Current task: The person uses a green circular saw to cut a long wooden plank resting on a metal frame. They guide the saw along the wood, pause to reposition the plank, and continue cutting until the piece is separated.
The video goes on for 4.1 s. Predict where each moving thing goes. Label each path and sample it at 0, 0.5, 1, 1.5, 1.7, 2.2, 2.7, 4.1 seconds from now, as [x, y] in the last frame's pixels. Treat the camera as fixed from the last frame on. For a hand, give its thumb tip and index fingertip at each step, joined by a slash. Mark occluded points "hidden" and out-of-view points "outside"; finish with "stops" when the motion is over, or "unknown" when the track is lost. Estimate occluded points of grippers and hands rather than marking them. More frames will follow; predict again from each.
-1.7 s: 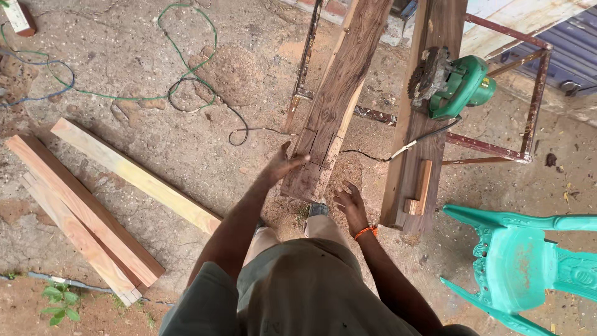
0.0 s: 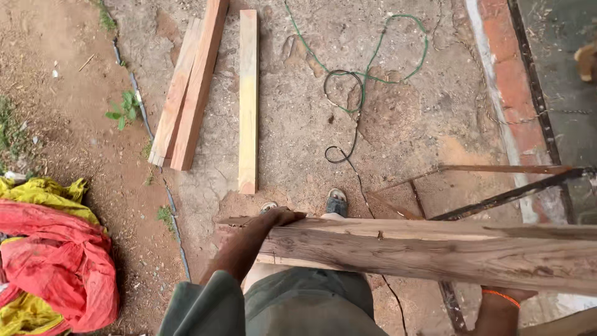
dark brown wooden plank: [420, 250] [369, 225] [233, 177] [209, 164] [194, 143] [182, 142] stops
left hand: [302, 210]/[293, 221] [248, 220]/[246, 234] [193, 247]/[201, 258] [193, 261]/[203, 265] [190, 235]/[201, 236] [248, 218]/[249, 219] [242, 241]/[241, 242] [259, 148]/[261, 147]
right hand: [555, 266]/[545, 235] [470, 230]/[452, 223] [311, 158]/[300, 154] [279, 116]/[268, 116] [252, 88]/[247, 93] [300, 235]/[300, 221] [316, 232]/[316, 221] [243, 275]/[249, 274]

